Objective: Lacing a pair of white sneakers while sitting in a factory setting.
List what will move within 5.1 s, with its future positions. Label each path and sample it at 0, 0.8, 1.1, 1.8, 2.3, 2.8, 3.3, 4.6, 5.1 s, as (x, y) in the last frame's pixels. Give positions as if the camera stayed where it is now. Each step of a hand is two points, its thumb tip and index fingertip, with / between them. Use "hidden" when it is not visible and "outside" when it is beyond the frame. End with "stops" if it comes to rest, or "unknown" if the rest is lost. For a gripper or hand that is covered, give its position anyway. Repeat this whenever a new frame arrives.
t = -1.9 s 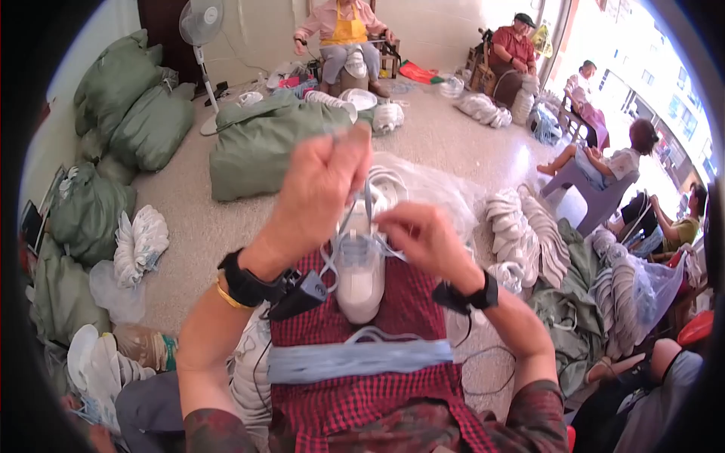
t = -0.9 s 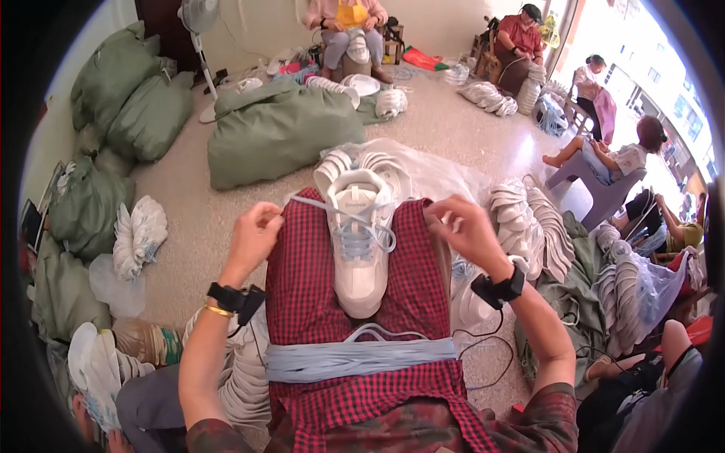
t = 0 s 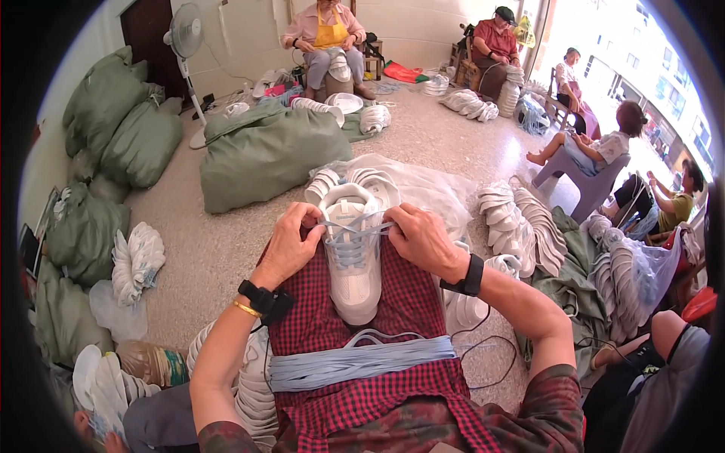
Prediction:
left hand: (319, 228)/(317, 218) (275, 226)/(271, 210) (329, 248)/(325, 236) (335, 243)/(324, 223) (328, 241)/(324, 223) (303, 228)/(304, 220) (266, 199)/(268, 187) (198, 227)/(196, 220) (107, 228)/(106, 217)
right hand: (394, 229)/(391, 220) (369, 223)/(361, 217) (363, 222)/(362, 217) (385, 219)/(389, 219) (447, 204)/(449, 202) (382, 228)/(378, 220) (408, 212)/(392, 201) (520, 186)/(515, 180) (580, 163)/(576, 157)

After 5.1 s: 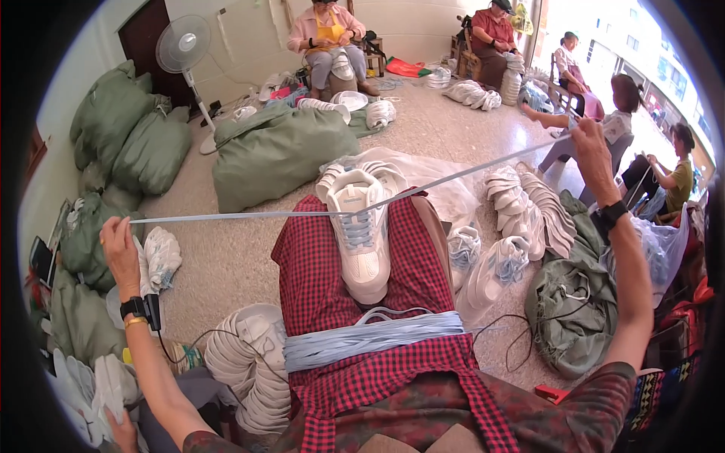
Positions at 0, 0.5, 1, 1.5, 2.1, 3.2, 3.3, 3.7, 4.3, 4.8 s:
light blue shoelace: (357, 225) (358, 230) (358, 231) (358, 232) (359, 231) (341, 235) (345, 234) (358, 227) stops
left hand: (125, 226)/(124, 215) (276, 204)/(284, 193) (327, 218)/(333, 211) (325, 220)/(330, 212) (330, 220)/(333, 214) (323, 212)/(317, 213) (322, 207)/(323, 200) (338, 82)/(345, 90) (319, 71)/(330, 79) (227, 118)/(244, 115)
right hand: (576, 138)/(572, 132) (392, 197)/(389, 194) (382, 204)/(384, 202) (379, 212)/(372, 196) (388, 199)/(371, 197) (335, 182)/(341, 181) (331, 149)/(338, 156) (356, 70)/(349, 81) (345, 118)/(343, 110) (415, 140)/(403, 155)

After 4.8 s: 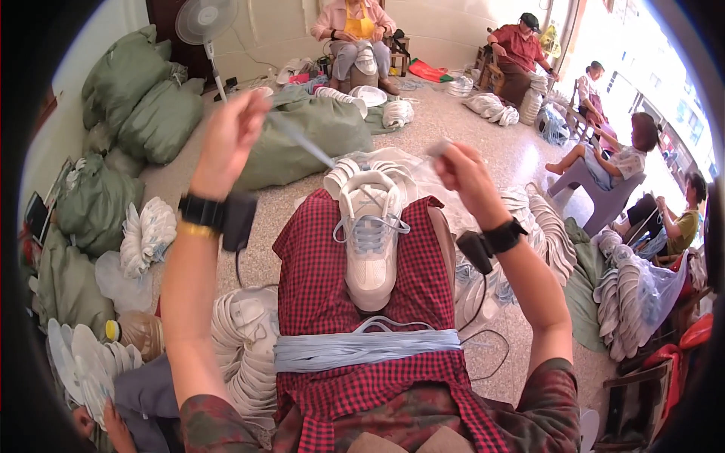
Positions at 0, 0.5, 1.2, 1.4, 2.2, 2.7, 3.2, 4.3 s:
left hand: (246, 97)/(263, 95) (310, 215)/(309, 191) (263, 208)/(266, 198) (231, 208)/(233, 199) (365, 204)/(373, 199) (366, 202)/(375, 199) (293, 193)/(299, 187) (341, 212)/(342, 208)
right hand: (441, 149)/(426, 162) (426, 197)/(424, 181) (479, 196)/(474, 192) (502, 193)/(498, 190) (398, 207)/(399, 203) (388, 205)/(385, 195) (418, 206)/(406, 197) (366, 210)/(355, 198)

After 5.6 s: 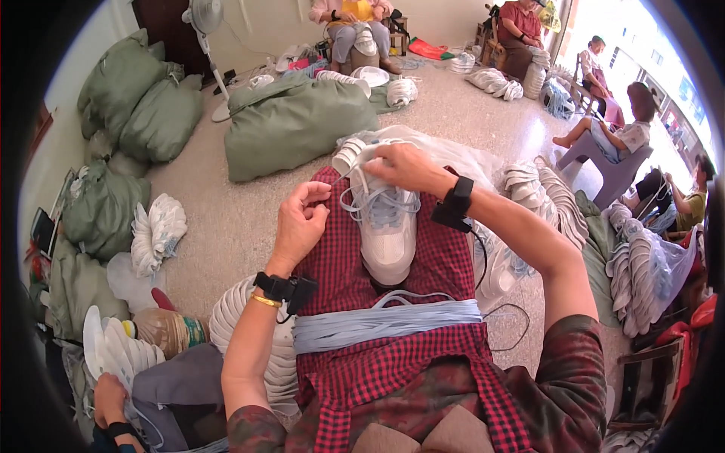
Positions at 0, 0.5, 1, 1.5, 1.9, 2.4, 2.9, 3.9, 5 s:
white sneaker upper with blue stripes: (386, 221) (403, 194) (381, 219) (443, 201) (487, 188) (473, 171) (375, 189) (401, 271) (396, 243)
light blue shoelace: (383, 205) (420, 169) (383, 209) (467, 173) (527, 148) (508, 133) (384, 164) hidden (400, 222)
stack of unlaced white sneaker uppers: hidden hidden hidden (384, 227) (366, 186) (318, 88) (302, 56) (373, 201) (320, 191)
left hand: (321, 206)/(327, 187) (337, 168)/(345, 159) (336, 169)/(346, 163) (391, 173)/(378, 186) (343, 151)/(348, 138) (250, 55)/(268, 52) (206, 58)/(229, 47) (378, 148)/(384, 143) (287, 132)/(300, 116)
right hand: (367, 165)/(373, 162) (410, 121)/(416, 147) (376, 162)/(384, 172) unknown

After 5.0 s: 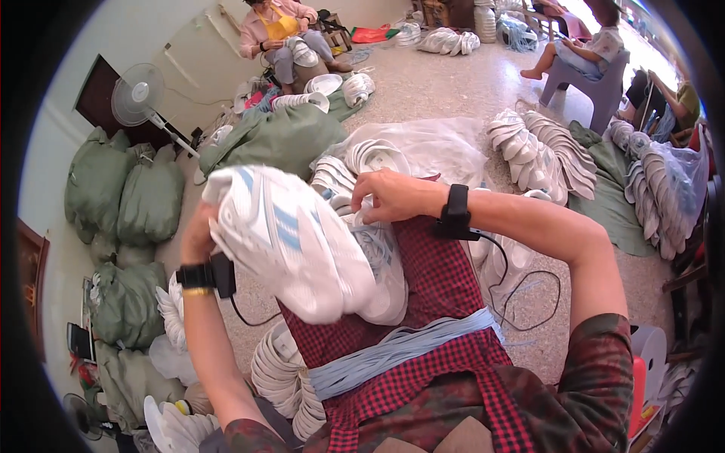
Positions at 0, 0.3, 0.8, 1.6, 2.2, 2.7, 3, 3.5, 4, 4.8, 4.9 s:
white sneaker upper with blue stripes: (379, 266) (382, 304) hidden hidden hidden hidden hidden hidden hidden hidden hidden
stack of unlaced white sneaker uppers: (289, 243) (334, 231) (350, 252) (350, 256) (340, 266) (355, 267) (350, 260) (350, 260) (347, 273) (341, 245) (339, 238)
left hand: (233, 204)/(239, 181) (309, 189)/(317, 175) (333, 197)/(337, 189) (309, 195)/(307, 181) (329, 205)/(332, 202) (346, 212)/(329, 198) (325, 206)/(326, 193) (329, 202)/(330, 197) (338, 231)/(328, 223) (428, 224)/(418, 206) (429, 225)/(419, 208)
right hand: (368, 219)/(358, 210) (384, 210)/(375, 206) (379, 254)/(394, 241) (359, 188)/(351, 176) (377, 199)/(362, 187) (354, 214)/(350, 188) (353, 204)/(355, 189) (352, 200)/(354, 188) (381, 200)/(360, 177) (392, 205)/(380, 183) (392, 203)/(381, 182)

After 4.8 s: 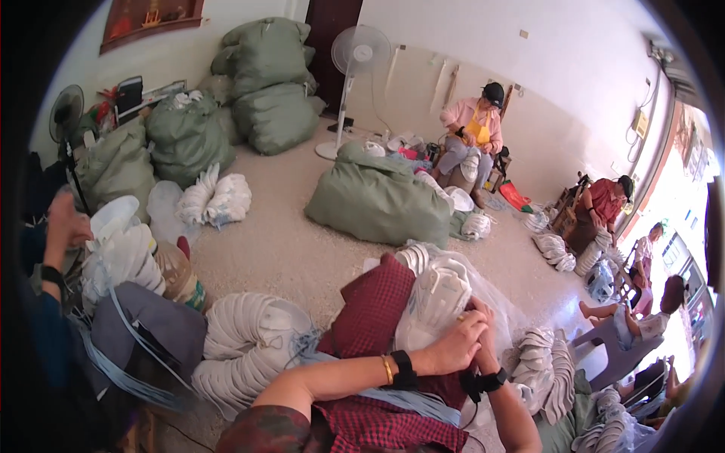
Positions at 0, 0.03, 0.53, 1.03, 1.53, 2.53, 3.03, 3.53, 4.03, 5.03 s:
light blue shoelace: hidden hidden hidden hidden hidden (400, 373) (424, 397) (430, 382) (430, 389) (409, 376)
left hand: (481, 342)/(488, 328) (480, 343)/(486, 330) (461, 342)/(469, 323) (392, 332)/(366, 284) (378, 343)/(365, 278) (370, 336)/(363, 278) (421, 390)/(424, 386) (420, 381)/(420, 379) (424, 379)/(430, 378) (405, 374)/(399, 374)
right hand: (462, 315)/(469, 297) (462, 314)/(469, 297) (465, 319)/(471, 299) (479, 319)/(482, 301) (468, 322)/(479, 298) (428, 372)/(425, 373) (434, 388)/(430, 384) (439, 384)/(434, 379) (432, 392)/(431, 385) (419, 378)/(409, 384)

